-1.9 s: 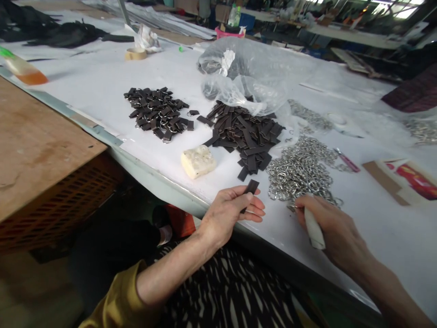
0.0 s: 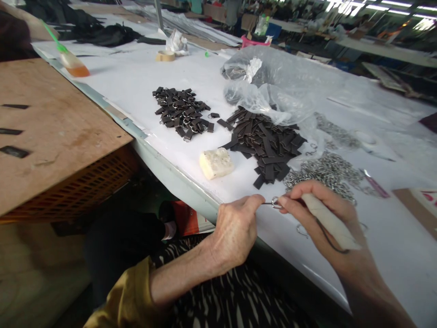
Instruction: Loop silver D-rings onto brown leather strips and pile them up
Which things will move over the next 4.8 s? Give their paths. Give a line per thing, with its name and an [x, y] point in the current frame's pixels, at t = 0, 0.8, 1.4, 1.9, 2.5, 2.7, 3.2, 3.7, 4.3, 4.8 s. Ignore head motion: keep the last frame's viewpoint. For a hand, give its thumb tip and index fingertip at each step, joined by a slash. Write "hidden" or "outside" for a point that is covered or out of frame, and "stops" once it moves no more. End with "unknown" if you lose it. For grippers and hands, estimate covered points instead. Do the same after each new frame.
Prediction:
awl with white wrapped handle: [326, 220] [321, 241] [291, 245] [295, 219] [299, 215] [299, 215] [293, 212] [292, 214] [287, 215] [286, 216]
brown leather strip: [267, 203] [258, 203] [255, 201] [254, 193] [257, 195] [258, 195] [254, 196] [252, 195] [250, 194] [246, 194]
silver D-ring: [275, 202] [259, 197] [255, 201] [258, 199] [257, 201] [258, 202] hidden hidden hidden hidden
left hand: [250, 211]/[265, 205] [264, 207]/[261, 191] [254, 196]/[251, 194] [258, 198]/[258, 199] [260, 203]/[262, 201] [259, 203]/[262, 200] [263, 203]/[269, 202] [259, 199]/[264, 200] [259, 198]/[263, 200] [255, 197]/[257, 201]
right hand: [288, 199]/[296, 205] [281, 211]/[286, 212] [267, 222]/[263, 226] [264, 202]/[268, 199] [264, 200]/[270, 194] [265, 200]/[270, 195] [262, 200]/[267, 198] [262, 198]/[267, 198] [260, 198]/[264, 198] [256, 199]/[263, 199]

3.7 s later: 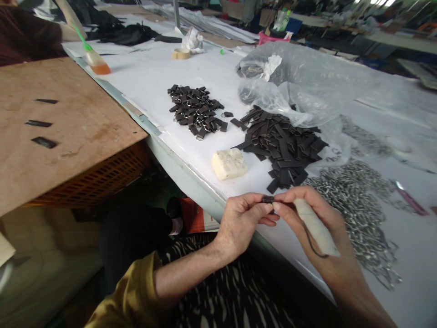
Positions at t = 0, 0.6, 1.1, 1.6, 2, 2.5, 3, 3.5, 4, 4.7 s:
awl with white wrapped handle: [313, 225] [309, 226] [307, 227] [312, 198] [317, 174] [282, 162] [270, 157] [269, 157] [286, 166] [275, 167]
brown leather strip: [268, 200] [265, 199] [262, 198] [254, 197] [240, 194] [224, 184] [211, 176] [211, 174] [217, 180] [219, 179]
left hand: [275, 204]/[280, 206] [276, 204]/[279, 207] [272, 202]/[273, 207] [264, 194]/[262, 198] [246, 191]/[247, 201] [229, 181]/[230, 191] [215, 175]/[218, 182] [215, 173]/[217, 182] [221, 178]/[222, 187] [224, 177]/[226, 185]

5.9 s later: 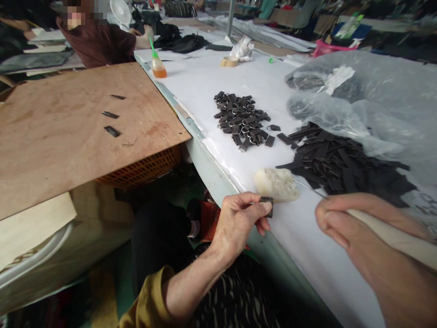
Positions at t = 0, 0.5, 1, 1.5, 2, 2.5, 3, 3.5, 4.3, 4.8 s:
awl with white wrapped handle: [386, 232] [367, 252] outside hidden outside [387, 323] outside outside outside outside
brown leather strip: [266, 206] [267, 209] [282, 234] hidden hidden hidden hidden hidden hidden hidden
brown leather strip: hidden hidden hidden hidden hidden hidden hidden [368, 254] outside outside
brown leather strip: hidden hidden hidden hidden hidden hidden [342, 257] [338, 245] stops
left hand: [271, 204]/[270, 218] [274, 208]/[275, 218] [293, 236]/[283, 241] [321, 161]/[314, 143] [377, 251]/[373, 247] [343, 227]/[362, 227] [339, 258]/[345, 257] [348, 251]/[345, 253] outside outside
right hand: [319, 213]/[325, 210] [304, 208]/[306, 209] unknown

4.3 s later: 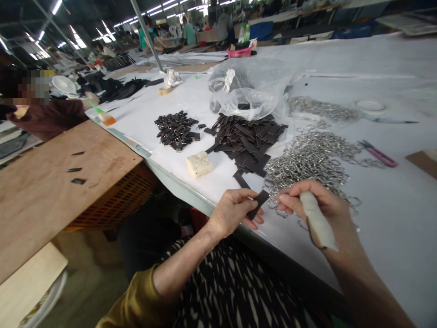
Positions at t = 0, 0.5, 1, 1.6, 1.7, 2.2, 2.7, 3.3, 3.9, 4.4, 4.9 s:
awl with white wrapped handle: [315, 217] [305, 221] [303, 236] [263, 270] [262, 266] [236, 224] [256, 228] [251, 238] [246, 222] stops
brown leather strip: [257, 204] [258, 220] [259, 226] [230, 212] [228, 213] [222, 201] [221, 207] [224, 213] stops
silver D-ring: [274, 198] [268, 208] [260, 224] [230, 206] [227, 209] [221, 200] [220, 205] [224, 215] hidden hidden hidden
left hand: [261, 204]/[266, 205] [261, 224]/[267, 221] [255, 230]/[265, 226] [232, 220]/[235, 206] [229, 219]/[231, 208] [224, 204]/[222, 203] [223, 206]/[225, 204] [223, 209]/[224, 214] [227, 217]/[234, 213] [224, 216]/[233, 217] [225, 218]/[229, 213]
right hand: [283, 196]/[290, 199] [271, 205]/[279, 206] [269, 218]/[276, 219] [245, 238]/[250, 242] [243, 230]/[251, 234] [235, 211]/[240, 210] [241, 221]/[238, 220] [239, 230]/[233, 231] [227, 213]/[235, 211] stops

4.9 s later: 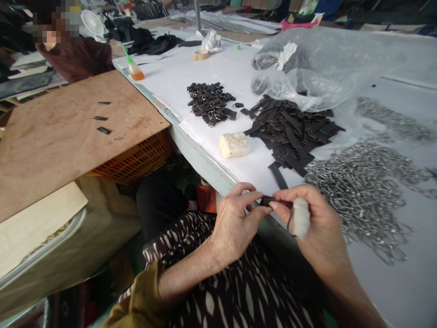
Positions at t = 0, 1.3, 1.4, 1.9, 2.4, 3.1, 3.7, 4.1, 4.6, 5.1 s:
awl with white wrapped handle: [300, 217] [292, 214] [292, 213] [292, 215] [319, 193] [298, 145] [271, 140] [256, 137] [269, 138] [289, 152]
brown leather strip: [267, 200] [262, 199] [262, 198] [262, 198] [260, 182] [238, 164] [225, 162] [224, 162] [223, 161] [231, 162]
left hand: [271, 206]/[274, 203] [269, 206]/[276, 207] [270, 205]/[275, 206] [270, 203]/[276, 206] [266, 182]/[269, 191] [243, 161]/[247, 171] [229, 159]/[234, 165] [227, 159]/[229, 166] [226, 159]/[227, 168] [233, 161]/[235, 170]
right hand: [274, 201]/[282, 200] [269, 202]/[277, 200] [269, 201]/[276, 200] [268, 201]/[276, 200] [285, 178]/[296, 180] [272, 136]/[263, 143] [246, 135]/[250, 143] [237, 134]/[240, 142] [246, 133]/[249, 140] [270, 146]/[266, 151]

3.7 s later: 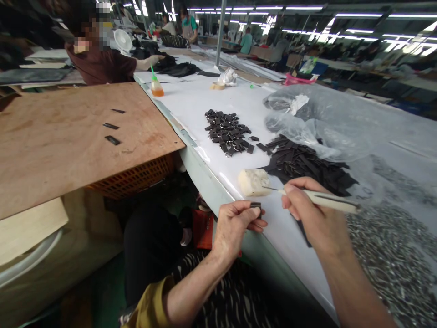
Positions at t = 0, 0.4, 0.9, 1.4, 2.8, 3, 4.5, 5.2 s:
awl with white wrapped handle: [318, 198] [294, 187] [313, 194] [343, 219] [352, 225] [359, 221] [306, 234] [339, 245]
brown leather strip: [256, 209] [253, 206] [252, 205] [263, 209] [262, 215] [261, 214] [267, 214] hidden
left hand: [263, 207]/[266, 213] [258, 205]/[258, 212] [257, 204]/[256, 214] [268, 210]/[267, 219] [266, 213]/[263, 225] [265, 213]/[263, 224] [271, 216]/[270, 220] [245, 152]/[242, 148]
right hand: [287, 185]/[287, 193] [271, 179]/[271, 186] [283, 181]/[284, 189] [314, 204]/[309, 207] [318, 210]/[316, 218] [329, 205]/[328, 213] [275, 216]/[279, 215] [311, 226]/[306, 226]

